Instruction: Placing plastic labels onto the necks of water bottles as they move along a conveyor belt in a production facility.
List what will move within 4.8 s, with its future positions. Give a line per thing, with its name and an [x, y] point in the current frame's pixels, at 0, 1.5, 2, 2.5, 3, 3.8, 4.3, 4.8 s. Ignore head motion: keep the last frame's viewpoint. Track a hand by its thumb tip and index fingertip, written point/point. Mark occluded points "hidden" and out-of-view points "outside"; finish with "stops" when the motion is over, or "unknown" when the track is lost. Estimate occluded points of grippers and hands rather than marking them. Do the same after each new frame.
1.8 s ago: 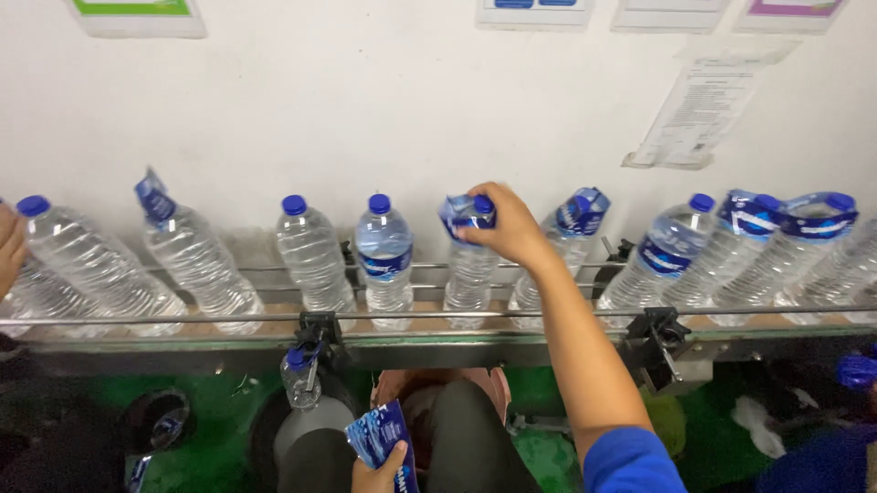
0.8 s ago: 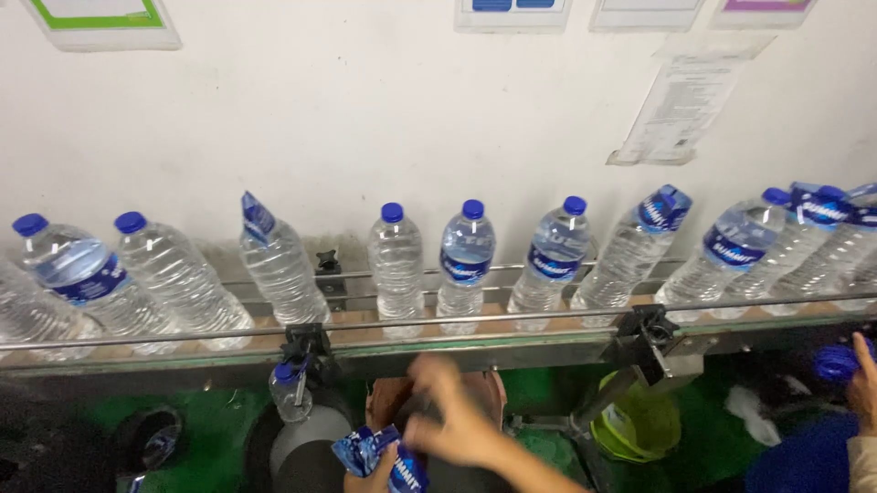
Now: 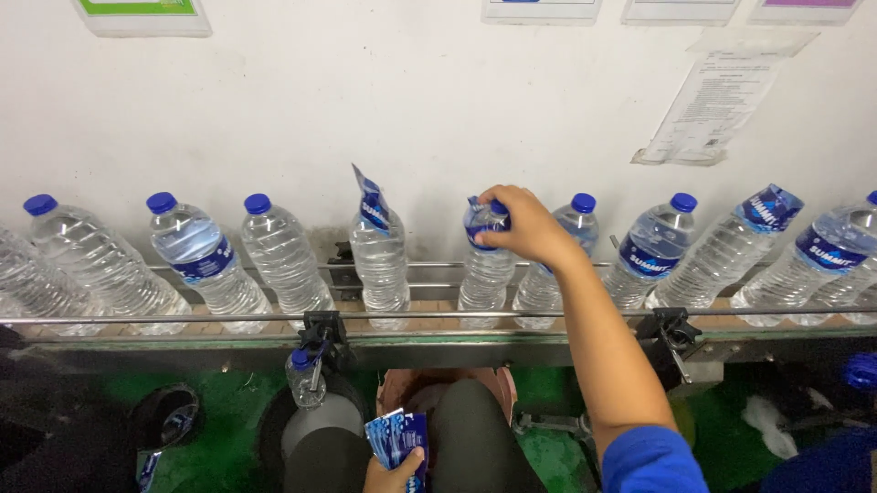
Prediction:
stack of blue plastic labels: [396, 440] [389, 437] [392, 438] [389, 441] [371, 437] [386, 441] [391, 439] [384, 444]
blue Summit sleeve label: [486, 225] [668, 254] [668, 254] [668, 254] [668, 254] [668, 254] [668, 254] hidden
blue Summit sleeve label: hidden [443, 391] [476, 221] [555, 257] [700, 256] stops
blue Summit sleeve label: hidden hidden hidden hidden [418, 433] [481, 223] [543, 258] [819, 266]
left hand: [420, 439]/[414, 443] [405, 426]/[409, 435] [415, 439]/[405, 438] [416, 440]/[391, 444] [398, 428]/[389, 438] [406, 437]/[395, 441] [412, 437]/[412, 443] [400, 433]/[400, 444]
right hand: [480, 233]/[482, 199] [438, 400]/[433, 401] [461, 249]/[471, 195] [504, 267]/[585, 219] [414, 438]/[419, 441] [467, 247]/[506, 172] [507, 262]/[589, 226] [404, 459]/[403, 458]

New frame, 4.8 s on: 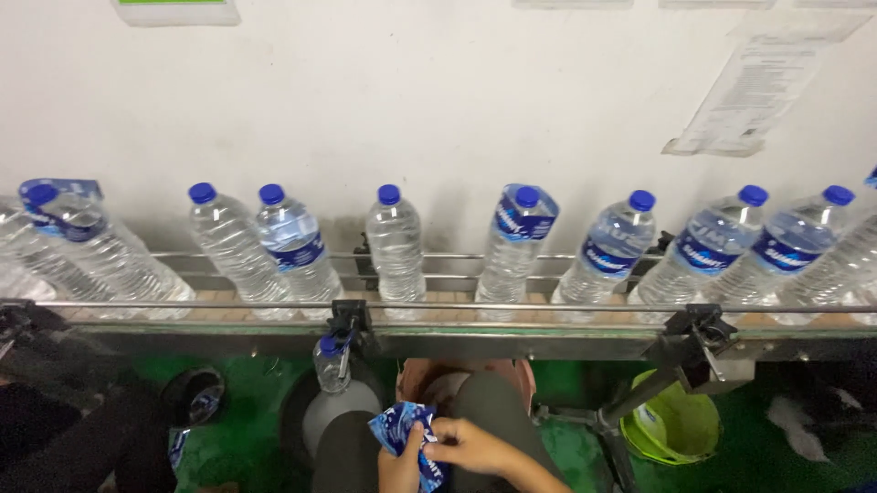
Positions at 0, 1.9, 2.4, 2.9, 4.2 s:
blue Summit sleeve label: [428, 445] [628, 265] stops
blue Summit sleeve label: hidden hidden [477, 314] [517, 220] outside
right hand: [425, 448]/[423, 448] [462, 380]/[486, 346] [470, 317]/[475, 322] [505, 227]/[523, 189] [529, 314]/[554, 295]

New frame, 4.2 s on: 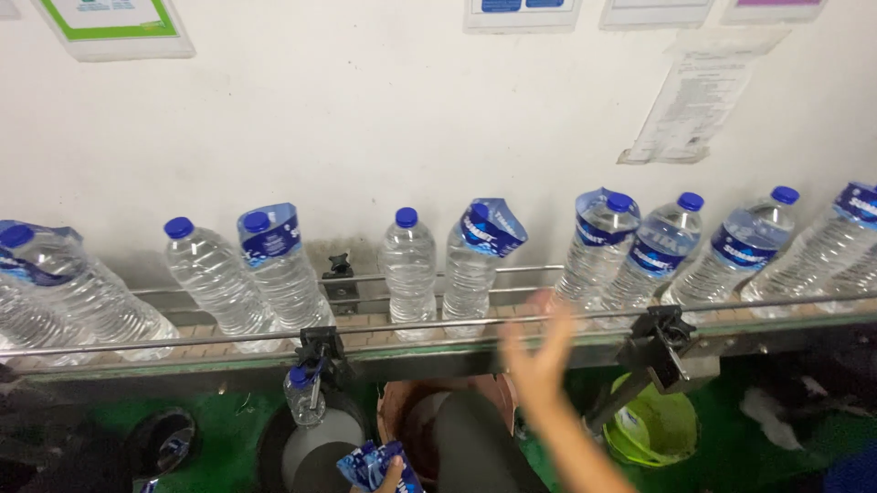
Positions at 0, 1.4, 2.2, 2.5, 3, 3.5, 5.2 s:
stack of blue plastic labels: [378, 468] [384, 464] [387, 467] [389, 469] [379, 474] [402, 485] hidden
blue Summit sleeve label: hidden [550, 258] [629, 253] stops
blue Summit sleeve label: hidden hidden [409, 462] [459, 327] [508, 229] [774, 227] [774, 227]
blue Summit sleeve label: hidden hidden hidden hidden hidden [423, 480] [515, 278]
left hand: [409, 481]/[405, 453] [407, 459]/[408, 457] unknown
right hand: [497, 330]/[519, 311] [515, 262]/[594, 227] [404, 467]/[414, 472] [454, 351]/[451, 359] [492, 247]/[516, 190] [418, 478]/[435, 476] [479, 283]/[550, 222]

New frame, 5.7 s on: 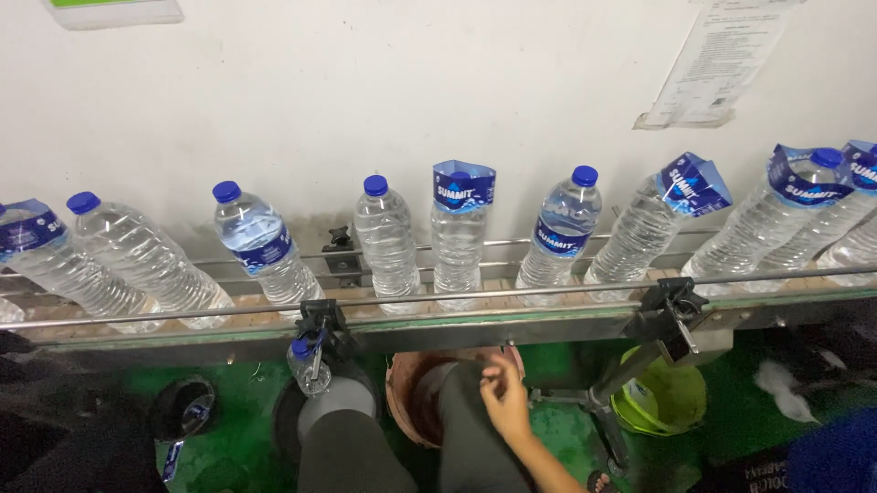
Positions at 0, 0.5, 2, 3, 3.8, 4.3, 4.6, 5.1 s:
stack of blue plastic labels: hidden hidden [402, 372] [410, 368] [432, 395] [423, 396] [404, 387] [391, 405]
blue Summit sleeve label: hidden hidden [433, 346] [780, 172] [780, 172] [780, 172] [780, 172] hidden
blue Summit sleeve label: hidden hidden hidden [419, 363] [521, 172] [551, 194] [649, 206] [649, 206]
blue Summit sleeve label: hidden hidden hidden hidden hidden hidden [409, 388] [337, 202]
right hand: [487, 375]/[492, 355] [372, 440]/[361, 393] [444, 367]/[447, 360] [442, 374]/[462, 379] [536, 172]/[547, 178] [558, 194]/[584, 157] [440, 369]/[442, 348] [377, 193]/[379, 185]

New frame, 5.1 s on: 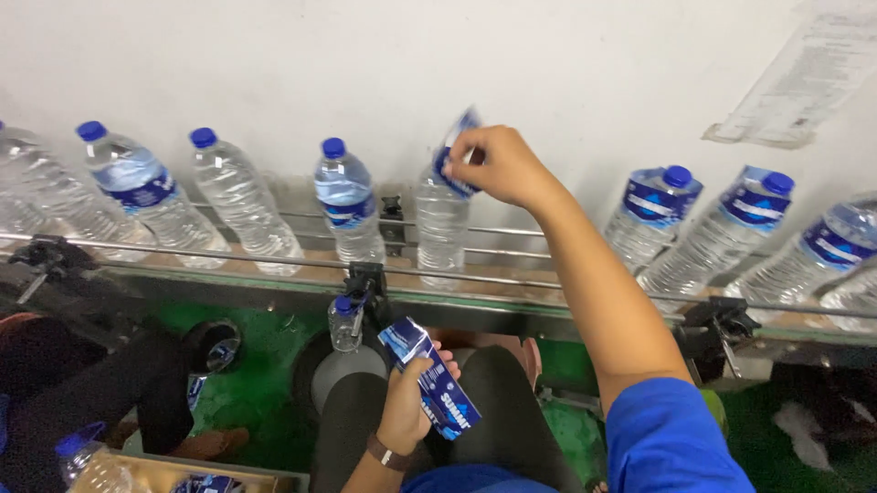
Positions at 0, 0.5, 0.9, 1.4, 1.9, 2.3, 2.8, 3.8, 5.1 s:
stack of blue plastic labels: [428, 374] [434, 379] [431, 384] [415, 387] [426, 430] [401, 428] [405, 420] [400, 412] [426, 312]
blue Summit sleeve label: [459, 157] [482, 179] [525, 221] [858, 236] stops
blue Summit sleeve label: hidden hidden hidden [460, 387] [363, 168] [420, 157] [494, 216] outside outside
blue Summit sleeve label: hidden hidden hidden hidden hidden hidden hidden [420, 426] [473, 289]
left hand: [433, 355]/[439, 345] [438, 359]/[436, 352] [442, 365]/[439, 355] [436, 371]/[428, 354] [443, 406]/[446, 411] [418, 400]/[421, 406] [427, 416]/[428, 422] [403, 395]/[415, 391] [472, 315]/[458, 308]
right hand: [451, 165]/[455, 157] [473, 209]/[532, 132] [502, 238]/[582, 178] [456, 370]/[473, 385] [420, 164]/[423, 155] [441, 182]/[501, 119] [482, 227]/[570, 191] [413, 432]/[412, 432] [491, 333]/[502, 336]

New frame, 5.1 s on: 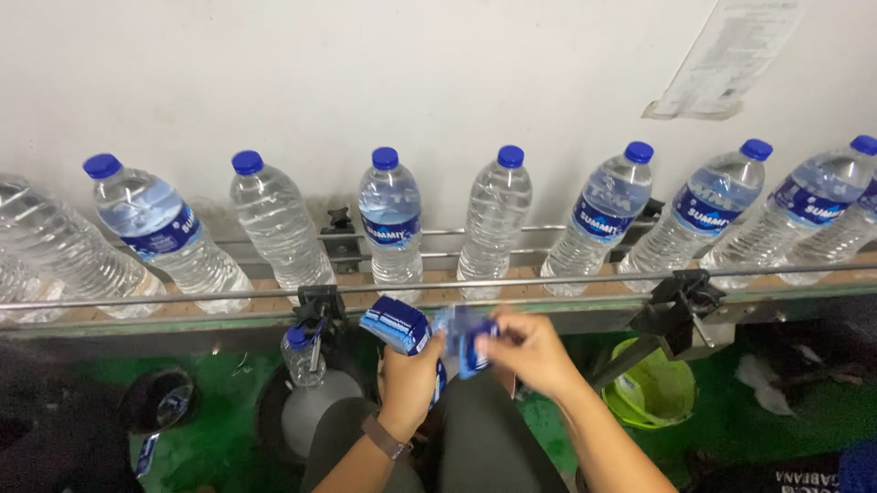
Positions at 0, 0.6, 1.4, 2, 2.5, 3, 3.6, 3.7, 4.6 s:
stack of blue plastic labels: [400, 333] [329, 245] [423, 364] [448, 374] [441, 406] [410, 420] [400, 392] [409, 393] [438, 421]
blue Summit sleeve label: [469, 340] [575, 175] [664, 203] outside stops
blue Summit sleeve label: hidden hidden hidden hidden [630, 156] [631, 176] [713, 174] stops
blue Summit sleeve label: hidden hidden hidden hidden hidden hidden [449, 371] [458, 370] [577, 183]
left hand: [450, 329]/[434, 323] [361, 257]/[317, 227] [438, 342]/[431, 339] [465, 356]/[448, 365] [466, 423]/[475, 415] [434, 422]/[414, 410] [421, 370]/[411, 359] [433, 373]/[423, 355] [457, 410]/[436, 407]
right hand: [474, 348]/[486, 349] [548, 200]/[569, 145] [612, 222]/[702, 174] [527, 316]/[561, 262] [601, 175]/[613, 182] [627, 171]/[670, 128] [460, 369]/[467, 374] [482, 401]/[472, 389] [535, 197]/[642, 146]

